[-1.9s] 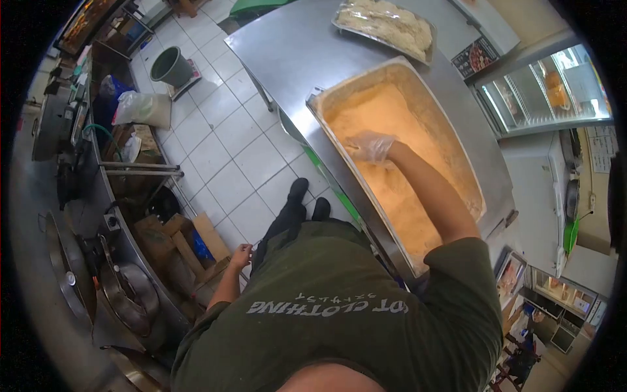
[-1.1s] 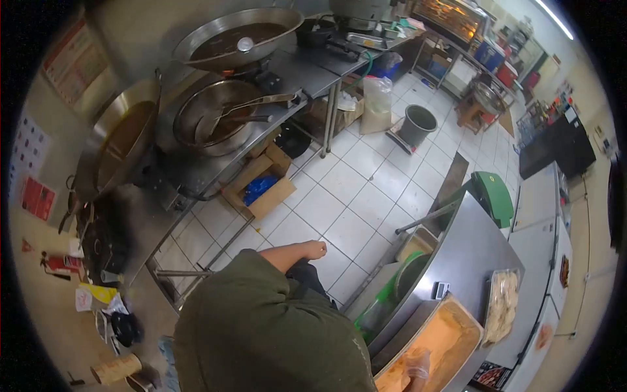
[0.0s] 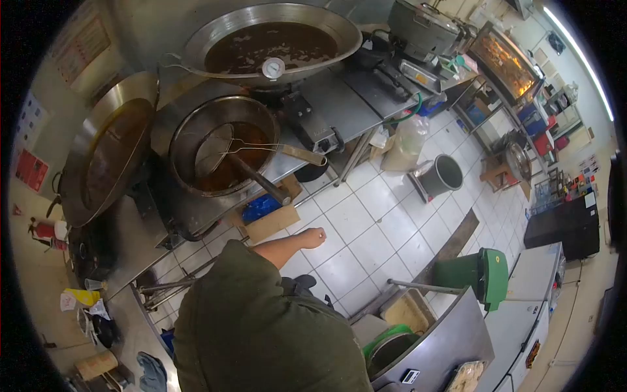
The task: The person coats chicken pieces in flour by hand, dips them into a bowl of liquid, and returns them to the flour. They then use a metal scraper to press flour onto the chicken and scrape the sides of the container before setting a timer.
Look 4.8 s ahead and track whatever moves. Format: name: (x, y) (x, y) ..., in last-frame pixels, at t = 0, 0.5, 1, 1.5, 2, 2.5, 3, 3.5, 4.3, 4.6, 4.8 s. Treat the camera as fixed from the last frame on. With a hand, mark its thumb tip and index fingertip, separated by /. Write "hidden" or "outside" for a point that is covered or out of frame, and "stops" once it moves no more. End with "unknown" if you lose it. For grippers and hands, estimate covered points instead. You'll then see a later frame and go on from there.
left hand: (324, 238)/(322, 237) (299, 271)/(297, 271) (332, 316)/(330, 312) (303, 319)/(300, 313) (322, 321)/(320, 318) (314, 322)/(311, 317) (323, 324)/(322, 320) (315, 321)/(313, 317) (316, 323)/(314, 318) (325, 324)/(323, 320) (327, 325)/(325, 321)
right hand: (394, 342)/(398, 342) outside outside outside outside outside outside outside outside outside outside

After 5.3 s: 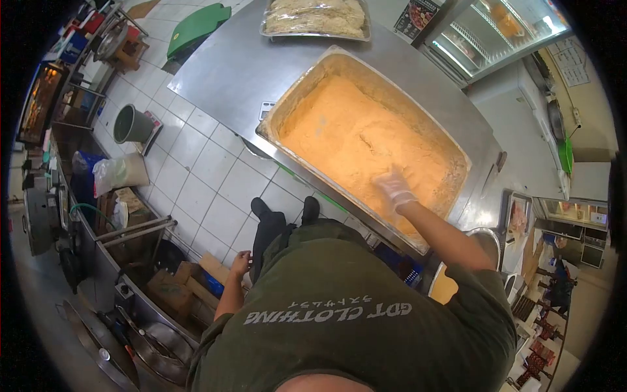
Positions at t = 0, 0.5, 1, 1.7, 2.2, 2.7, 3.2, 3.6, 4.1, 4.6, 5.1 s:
flour-coated chicken piece: (376, 145) (370, 155) (371, 152) (355, 140) (344, 155) (396, 148) (373, 162) (390, 173) (396, 142) (358, 168) (365, 146)
left hand: (249, 252)/(250, 252) (243, 235)/(245, 233) (245, 249)/(247, 248) (247, 250)/(248, 251) (247, 243)/(249, 243) (245, 242)/(247, 242) (247, 239)/(249, 238) (244, 234)/(246, 234) (241, 234)/(243, 232) (244, 241)/(245, 241) (249, 233)/(251, 233)
right hand: (376, 193)/(376, 181) (371, 147)/(373, 144) (367, 157)/(374, 143) (352, 183)/(338, 175) (354, 150)/(356, 140) (390, 141)/(401, 126) (371, 170)/(368, 157) (393, 180)/(394, 162) (387, 153)/(396, 132) (355, 180)/(357, 168) (362, 150)/(362, 139)

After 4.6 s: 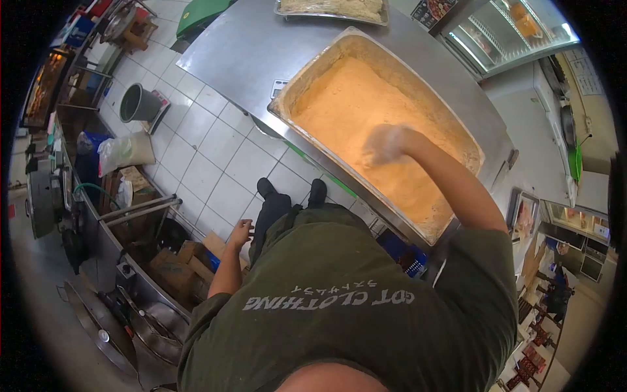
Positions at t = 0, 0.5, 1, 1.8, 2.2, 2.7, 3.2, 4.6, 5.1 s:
flour-coated chicken piece: (372, 152) (380, 130) (389, 147) (386, 150) (365, 134) (350, 109) hidden hidden hidden
left hand: (250, 221)/(251, 221) (255, 213)/(257, 213) (250, 230)/(252, 230) (248, 215)/(250, 214) (255, 225)/(257, 227) (248, 218)/(250, 218) (255, 227)/(257, 231) (215, 240)/(219, 242) (236, 203)/(240, 201)
right hand: (369, 164)/(371, 152) (377, 134)/(378, 123) (387, 155)/(402, 129) (418, 191)/(417, 170) (354, 116)/(362, 105) (350, 134)/(332, 100) (351, 114)/(347, 116) (185, 150)/(194, 130) (382, 92)/(400, 77)

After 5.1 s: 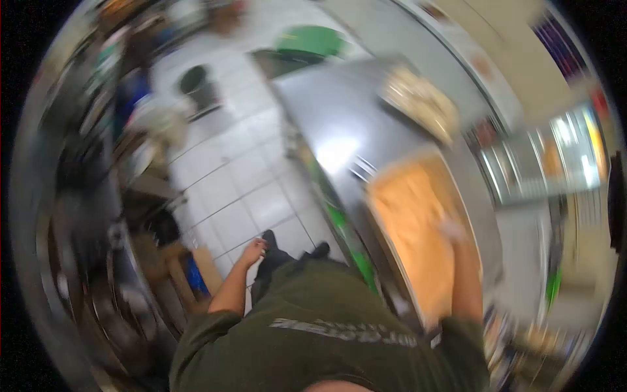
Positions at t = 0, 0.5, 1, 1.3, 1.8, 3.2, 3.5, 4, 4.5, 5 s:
flour-coated chicken piece: hidden (398, 227) (398, 219) (420, 239) (401, 242) (420, 229) (397, 240) (412, 217) (399, 237) (393, 221)
left hand: (263, 242)/(266, 242) (258, 258)/(259, 258) (261, 237)/(260, 238) (267, 227)/(269, 226) (265, 258)/(264, 259) (275, 252)/(274, 252) (277, 249)/(275, 249) (284, 243)/(284, 243) (276, 255)/(276, 255) (280, 245)/(279, 245)
right hand: (434, 212)/(448, 204) (400, 237)/(401, 231) (407, 225)/(412, 211) (424, 254)/(433, 233) (403, 253)/(408, 247) (423, 241)/(425, 229) (400, 243)/(406, 233) (424, 214)/(424, 212) (409, 252)/(404, 239) (399, 225)/(398, 216)

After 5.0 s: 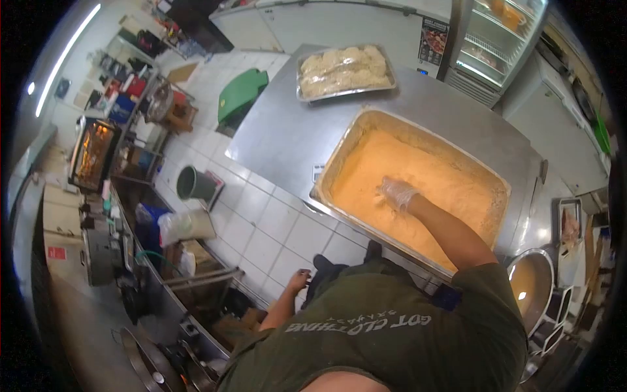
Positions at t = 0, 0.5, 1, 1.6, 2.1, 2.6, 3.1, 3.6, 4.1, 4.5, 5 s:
flour-coated chicken piece: (382, 194) (416, 188) (429, 204) (443, 222) (401, 198) (399, 197) (391, 197) (382, 198) (383, 185) (375, 186) (382, 202)
left hand: (308, 271)/(310, 271) (305, 277)/(306, 276) (310, 285)/(311, 286) (312, 270)/(314, 270) (305, 273)/(308, 272) (309, 286)/(310, 287) (307, 280)/(310, 279) (307, 282)/(309, 282) (289, 267)/(291, 268) (262, 243)/(264, 244) (259, 242)/(261, 243)
right hand: (382, 196)/(378, 189) (414, 204)/(412, 187) (355, 184)/(357, 179) (449, 236)/(439, 214) (413, 190)/(412, 180) (396, 198)/(403, 187) (419, 241)/(421, 235) (377, 200)/(383, 182) (370, 192)/(378, 185) (365, 181)/(372, 180) (370, 201)/(374, 209)

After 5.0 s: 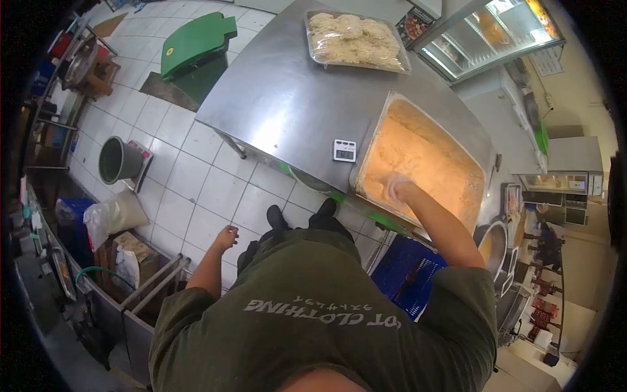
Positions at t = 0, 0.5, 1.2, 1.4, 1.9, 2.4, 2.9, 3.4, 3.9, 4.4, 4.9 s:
flour-coated chicken piece: (388, 180) (389, 164) (378, 144) (371, 170) (395, 174) (386, 173) (385, 174) (392, 176) (376, 164) (396, 169) (386, 165)
small white digital timer: (344, 150) (344, 150) (344, 150) (344, 150) (344, 150) (344, 150) (344, 150) (344, 150) (344, 150) (318, 142) (318, 145)
left hand: (237, 230)/(236, 230) (255, 234)/(254, 234) (279, 253)/(277, 254) (288, 258)/(286, 258) (273, 249)/(273, 247) (233, 253)/(233, 253) (254, 262)/(254, 262) (292, 265)/(290, 263) (337, 163)/(342, 142) (321, 140)/(310, 120) (304, 154)/(309, 147)
right hand: (382, 180)/(384, 187) (388, 174)/(392, 158) (378, 148)/(385, 142) (372, 166)/(374, 162) (401, 181)/(404, 163) (385, 187)/(387, 166) (386, 195)/(383, 166) (396, 175)/(387, 162) (375, 183)/(377, 156) (393, 161)/(406, 154) (370, 210)/(374, 201)

